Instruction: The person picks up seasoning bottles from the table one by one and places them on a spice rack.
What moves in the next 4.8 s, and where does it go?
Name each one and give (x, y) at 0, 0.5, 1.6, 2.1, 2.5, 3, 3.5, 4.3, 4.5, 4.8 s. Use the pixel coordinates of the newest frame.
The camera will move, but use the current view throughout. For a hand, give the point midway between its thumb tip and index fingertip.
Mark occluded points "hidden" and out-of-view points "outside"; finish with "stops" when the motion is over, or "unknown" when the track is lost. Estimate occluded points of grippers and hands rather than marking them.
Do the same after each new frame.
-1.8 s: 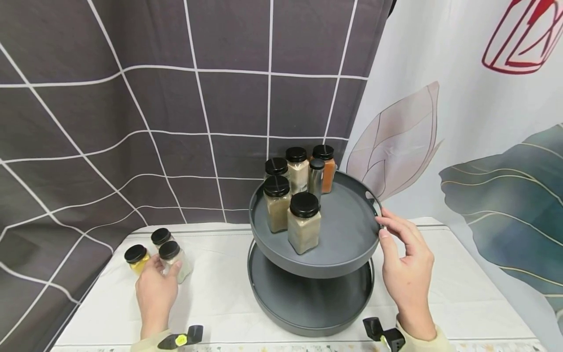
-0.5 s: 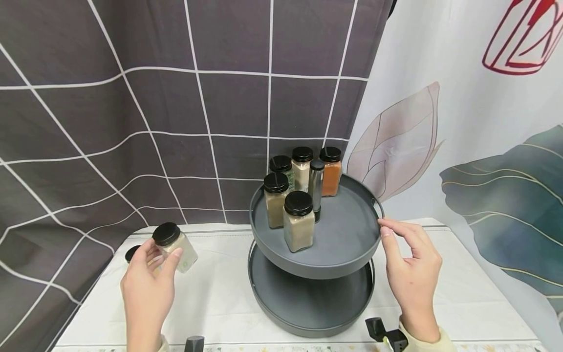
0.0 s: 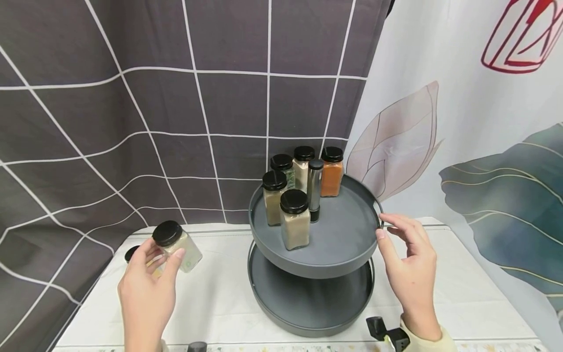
pale greenish-white spice jar with black lid: (177, 246) (181, 247) (201, 241) (222, 229) (252, 222) (282, 218) (299, 221) (307, 223) stops
left hand: (169, 244) (172, 246) (194, 237) (219, 227) (248, 219) (281, 215) (301, 216) (310, 220) stops

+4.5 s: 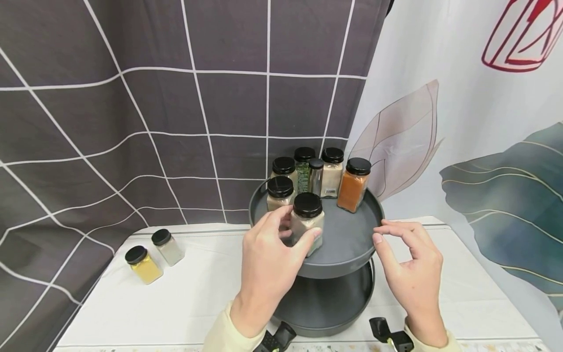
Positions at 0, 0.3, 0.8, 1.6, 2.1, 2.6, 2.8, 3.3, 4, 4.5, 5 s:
pale greenish-white spice jar with black lid: (307, 223) (306, 223) (304, 223) (283, 207) stops
left hand: (311, 219) (310, 219) (307, 220) (245, 221) (203, 221) (169, 227) (156, 230) (142, 241) (132, 258) (141, 262) (142, 264)

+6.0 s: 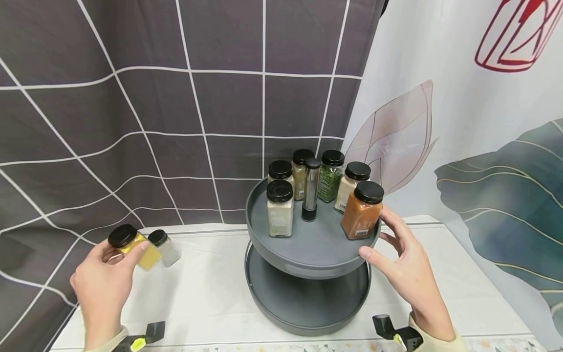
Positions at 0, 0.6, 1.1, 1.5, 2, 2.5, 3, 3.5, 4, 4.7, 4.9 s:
yellow spice jar with black lid: (135, 247) (155, 236) (176, 224) (206, 220) (243, 217) (270, 215) (287, 220) (286, 225) stops
left hand: (135, 241) (154, 228) (176, 219) (207, 214) (248, 212) (278, 209) (294, 215) (294, 217) stops

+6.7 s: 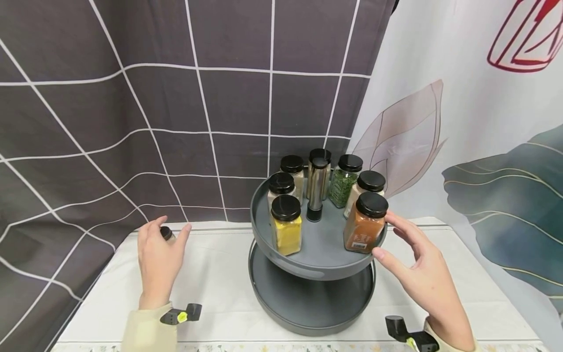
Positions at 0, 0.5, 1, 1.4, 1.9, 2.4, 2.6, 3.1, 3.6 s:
grey-white spice jar with black lid: (167, 237) (167, 242) (168, 243) (167, 242) (167, 243) (168, 245) (170, 245) (169, 230) (175, 218)
left hand: (177, 222) (167, 227) (164, 233) (163, 237) (163, 240) (164, 242) (164, 241) (163, 225) (170, 211)
right hand: (384, 234) (390, 230) (394, 228) (395, 227) (395, 227) (394, 229) (393, 229) (391, 231) (389, 233)

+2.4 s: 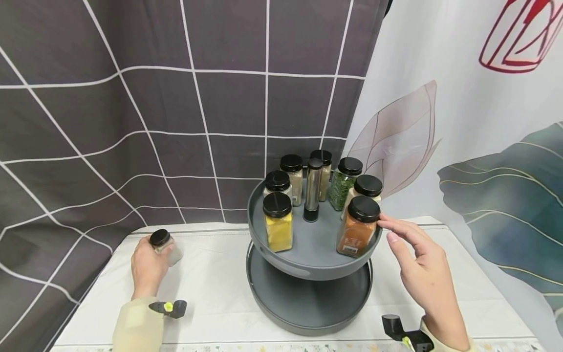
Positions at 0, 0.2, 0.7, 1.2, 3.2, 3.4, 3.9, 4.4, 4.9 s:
grey-white spice jar with black lid: (165, 246) (166, 246) (165, 231) (171, 218) hidden (278, 218) (302, 217) (315, 222) (315, 222)
left hand: (161, 244) (162, 243) (161, 226) (167, 212) unknown

